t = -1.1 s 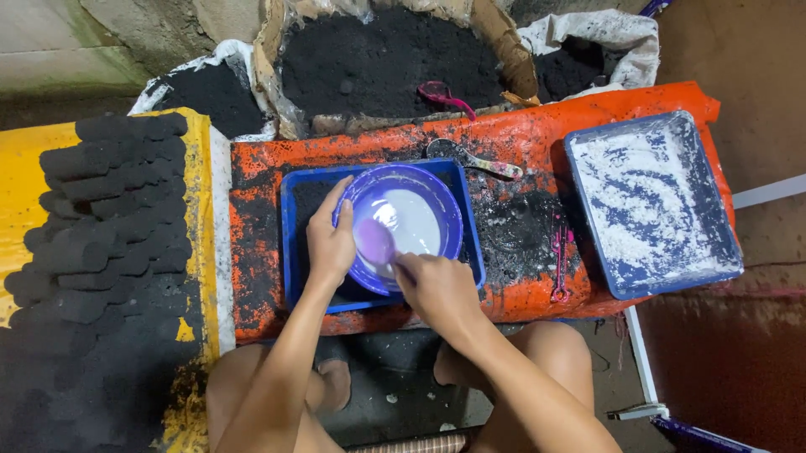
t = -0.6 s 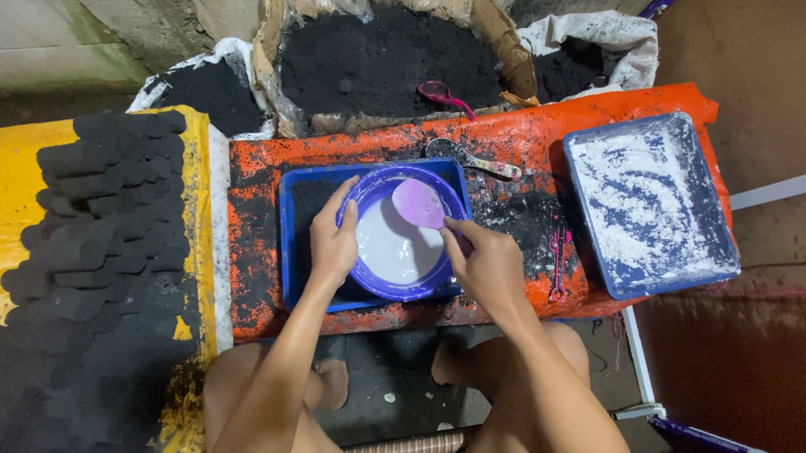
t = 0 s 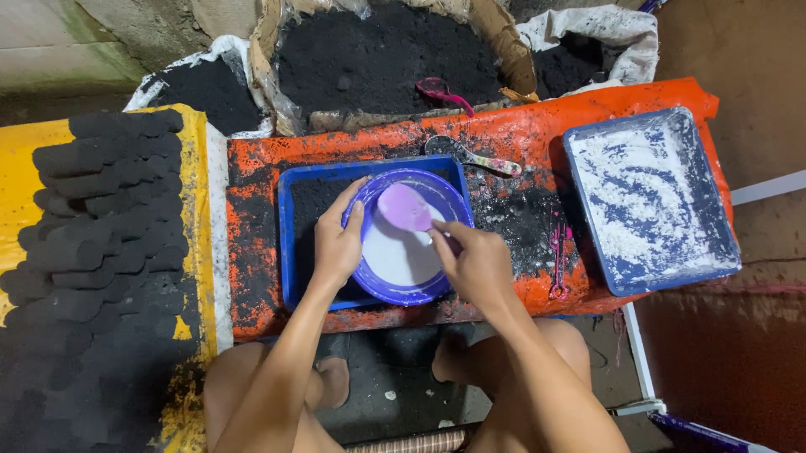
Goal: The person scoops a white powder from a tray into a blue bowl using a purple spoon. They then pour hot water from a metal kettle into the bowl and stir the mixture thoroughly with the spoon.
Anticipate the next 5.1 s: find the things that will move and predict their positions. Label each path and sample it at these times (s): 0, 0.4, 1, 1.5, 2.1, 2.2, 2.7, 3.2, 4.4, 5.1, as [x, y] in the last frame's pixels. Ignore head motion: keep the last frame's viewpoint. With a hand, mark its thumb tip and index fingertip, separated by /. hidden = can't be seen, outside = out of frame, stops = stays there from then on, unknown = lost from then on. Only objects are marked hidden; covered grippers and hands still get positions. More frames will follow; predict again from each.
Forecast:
light purple plastic spoon: [412, 213] [395, 219] [398, 216] [389, 220] [424, 207] [416, 209] [426, 207] [408, 212] [430, 205] [428, 212]
right hand: [429, 238]/[430, 231] [412, 243]/[412, 237] [414, 242]/[413, 239] [408, 251]/[407, 250] [438, 231]/[438, 228] [430, 234]/[431, 229] [448, 229]/[447, 221] [430, 232]/[428, 225] [454, 223]/[451, 219] [444, 237]/[446, 223]

